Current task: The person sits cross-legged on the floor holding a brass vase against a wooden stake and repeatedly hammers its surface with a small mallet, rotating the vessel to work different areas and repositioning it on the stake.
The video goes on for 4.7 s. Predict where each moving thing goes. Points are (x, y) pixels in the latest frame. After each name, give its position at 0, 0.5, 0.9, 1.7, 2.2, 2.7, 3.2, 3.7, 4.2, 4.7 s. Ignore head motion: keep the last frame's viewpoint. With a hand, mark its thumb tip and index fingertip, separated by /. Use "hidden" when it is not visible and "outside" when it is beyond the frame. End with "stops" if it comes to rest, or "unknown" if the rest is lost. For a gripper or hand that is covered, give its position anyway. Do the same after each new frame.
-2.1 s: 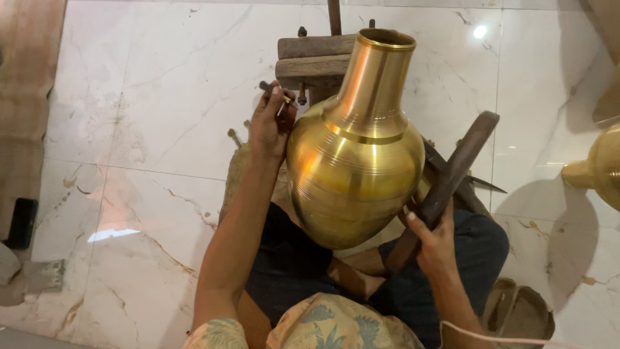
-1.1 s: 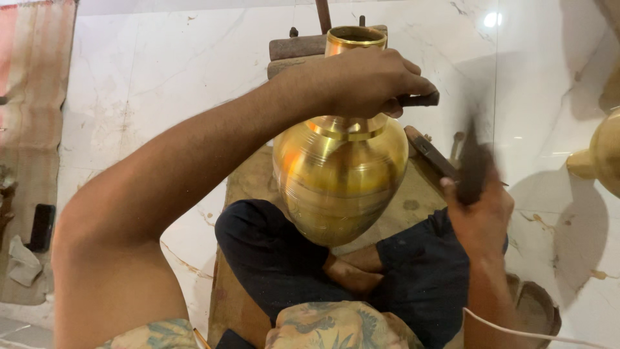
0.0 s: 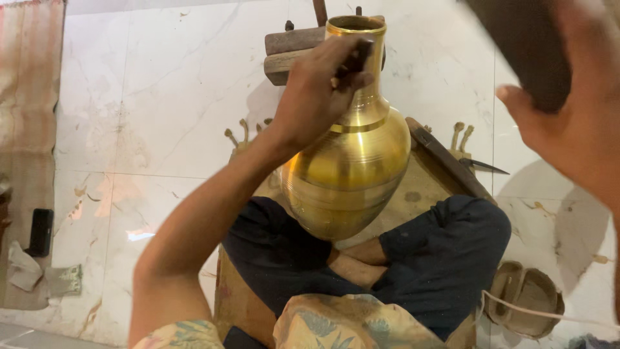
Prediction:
flat dark wooden mallet stick: (528, 48) (561, 32) (494, 68) (518, 130) (556, 132) (490, 168) (498, 155) (522, 140) (559, 45) (486, 184)
small dark metal chisel: (353, 60) (330, 69) (352, 62) (374, 59) (404, 74) (408, 115) (413, 81) (408, 84) (365, 52) (217, 156)
left hand: (371, 73)/(367, 51) (358, 80)/(340, 58) (367, 80)/(361, 59) (380, 82)/(386, 38) (395, 94)/(416, 61) (392, 128)/(420, 116) (398, 102)/(426, 68) (394, 102)/(423, 73) (376, 73)/(374, 34) (217, 151)/(212, 142)
right hand: (516, 94)/(515, 20) (495, 49)/(509, 37) (517, 100)/(493, 35) (461, 173)/(533, 142) (489, 152)/(529, 130) (439, 189)/(494, 177) (450, 190)/(508, 160) (472, 165)/(558, 135) (509, 102)/(542, 35) (453, 213)/(495, 176)

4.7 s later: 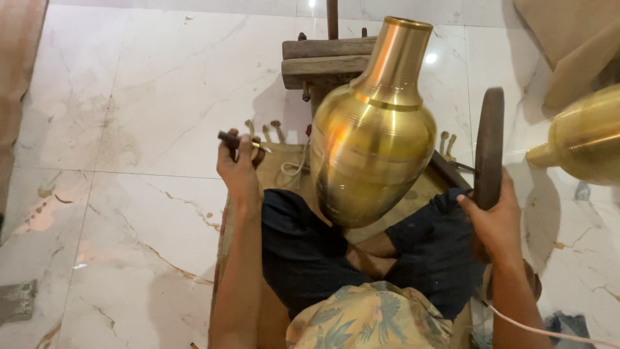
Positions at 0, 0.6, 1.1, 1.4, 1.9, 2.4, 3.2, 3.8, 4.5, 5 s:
brass vase: (376, 138) (376, 138) (376, 138) (376, 138) (376, 134) (376, 133) (395, 124) stops
flat dark wooden mallet stick: (487, 170) (486, 148) (487, 165) (477, 162) (439, 171) (450, 151) (459, 146) (461, 129) (516, 102) (496, 38)
small dark metal chisel: (242, 142) (254, 159) (260, 151) (251, 138) (300, 100) (276, 117) (427, 69) (428, 75) (425, 63) (382, 54)
left hand: (245, 136)/(237, 129) (260, 155)/(253, 144) (266, 147)/(261, 140) (257, 129)/(255, 124) (301, 80)/(307, 84) (277, 111)/(275, 104) (414, 84)/(435, 62) (418, 88)/(433, 71) (417, 77)/(436, 57) (403, 63)/(389, 50)
right hand: (461, 196)/(493, 163) (441, 173)/(462, 161) (442, 184)/(458, 177) (437, 182)/(460, 158) (401, 202)/(420, 174) (418, 174)/(434, 145) (432, 171)/(463, 146) (442, 157)/(476, 119) (478, 125)/(527, 81) (515, 78)/(520, 38)

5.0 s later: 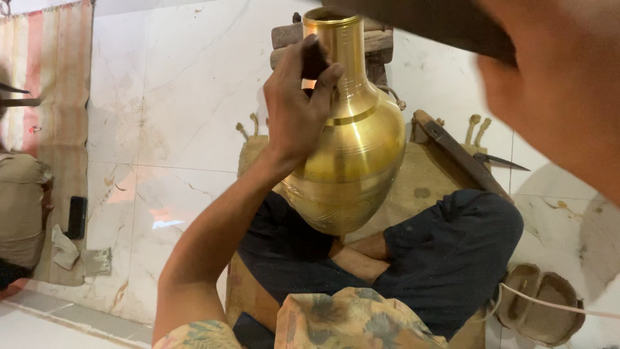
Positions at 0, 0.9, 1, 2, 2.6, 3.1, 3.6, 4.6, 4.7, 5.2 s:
flat dark wooden mallet stick: (455, 24) (492, 69) (502, 95) (550, 74) (495, 156) (540, 126) (566, 113) (461, 73) (510, 71) (541, 109)
small dark metal chisel: (314, 60) (363, 48) (385, 53) (384, 49) (399, 93) (406, 62) (381, 45) (403, 58) stops
left hand: (341, 67)/(325, 53) (368, 66)/(368, 47) (381, 68)/(386, 56) (380, 71)/(396, 36) (381, 104)/(407, 90) (391, 83)/(416, 51) (378, 68)/(387, 31) (387, 77)/(420, 42) (387, 83)/(421, 49) (386, 84)/(419, 49)
right hand: (490, 76)/(485, 22) (494, 102)/(517, 27) (479, 130)/(521, 64) (488, 119)/(541, 58) (441, 168)/(495, 145) (472, 160)/(567, 129) (528, 102)/(560, 76) (469, 113)/(502, 47) (480, 122)/(544, 65) (482, 149)/(545, 114)

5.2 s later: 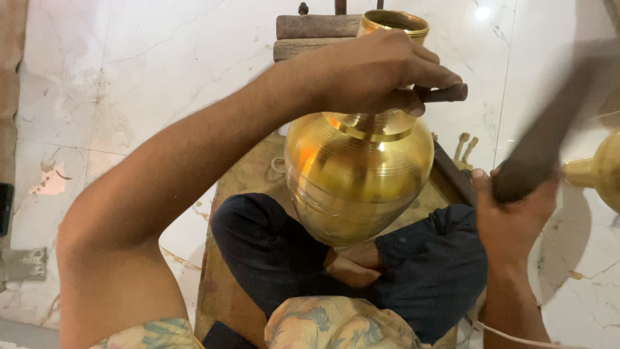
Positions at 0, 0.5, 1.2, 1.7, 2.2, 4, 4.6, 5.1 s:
brass vase: (363, 151) (363, 151) (363, 151) (363, 151) (363, 151) hidden (345, 125) (350, 137)
flat dark wooden mallet stick: (538, 150) (571, 162) (532, 29) (573, 78) (587, 210) (386, 206) stops
small dark metal chisel: (439, 94) (434, 82) (362, 60) (388, 53) (444, 102) (246, 181) (257, 173) (255, 168)
left hand: (417, 112)/(457, 86) (424, 98)/(459, 65) (390, 74)/(377, 43) (404, 75)/(397, 43) (424, 111)/(442, 100) (246, 163)/(245, 144) (253, 155)/(265, 149) (258, 151)/(266, 156)
right hand: (479, 177)/(543, 156) (517, 165)/(557, 150) (568, 47)/(576, 51) (581, 89)/(584, 36) (495, 186)/(546, 174) unknown

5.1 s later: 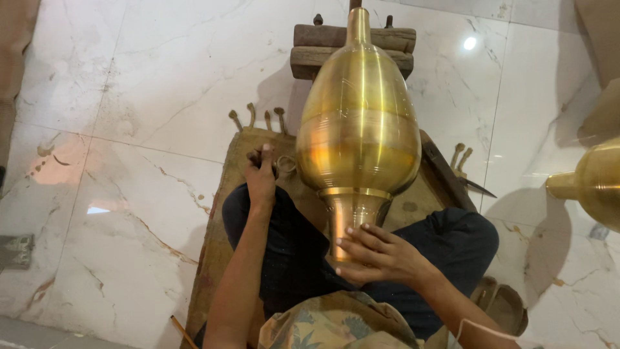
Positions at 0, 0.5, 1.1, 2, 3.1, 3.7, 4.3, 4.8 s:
flat dark wooden mallet stick: (385, 205) (385, 205) (385, 205) (403, 184) (483, 211) (485, 199) (535, 233) (568, 250)
small dark metal chisel: (262, 161) (258, 135) (282, 128) (414, 147) (417, 152) (407, 148) (350, 154) (350, 156)
left hand: (266, 145)/(273, 151) (269, 140)/(262, 129) (285, 121)/(295, 115) (412, 163)/(427, 134) (403, 162)/(432, 150) (397, 158)/(421, 145) (367, 156)/(363, 144) (370, 156)/(361, 143)
right hand: (356, 258)/(338, 268) (375, 217)/(384, 196) (389, 178)/(417, 145) (384, 190)/(399, 171) (436, 218)/(481, 200) (448, 217)/(496, 185) (499, 209)/(485, 166) (496, 200)/(486, 165)

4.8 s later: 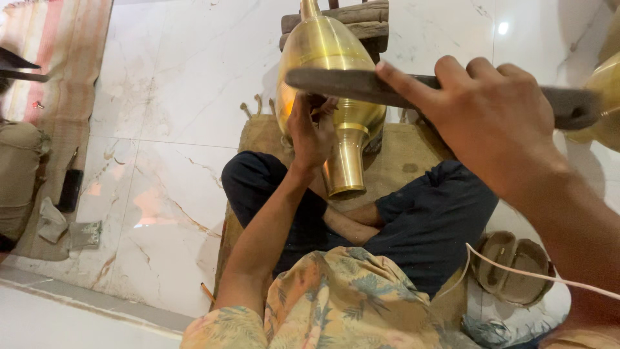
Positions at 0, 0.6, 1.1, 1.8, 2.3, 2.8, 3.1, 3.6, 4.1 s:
flat dark wooden mallet stick: (436, 94) (446, 126) (441, 145) (472, 95) (433, 145) (434, 139) (451, 135) (473, 107) (419, 92)
small dark metal chisel: (316, 102) (370, 95) (356, 68) (362, 88) (373, 116) (367, 85) (373, 92) (362, 86) (325, 90)
left hand: (334, 99)/(323, 88) (365, 105)/(382, 89) (365, 85)/(371, 55) (358, 104)/(373, 79) (362, 125)/(381, 118) (361, 99)/(383, 80) (360, 104)/(386, 85) (356, 100)/(373, 78) (338, 102)/(330, 77)
right hand: (424, 100)/(382, 53) (428, 156)/(462, 118) (410, 178)/(446, 141) (430, 139)/(471, 92) (404, 166)/(437, 146) (407, 175)/(440, 139) (414, 163)/(453, 131) (425, 143)/(468, 100) (439, 108)/(412, 61)

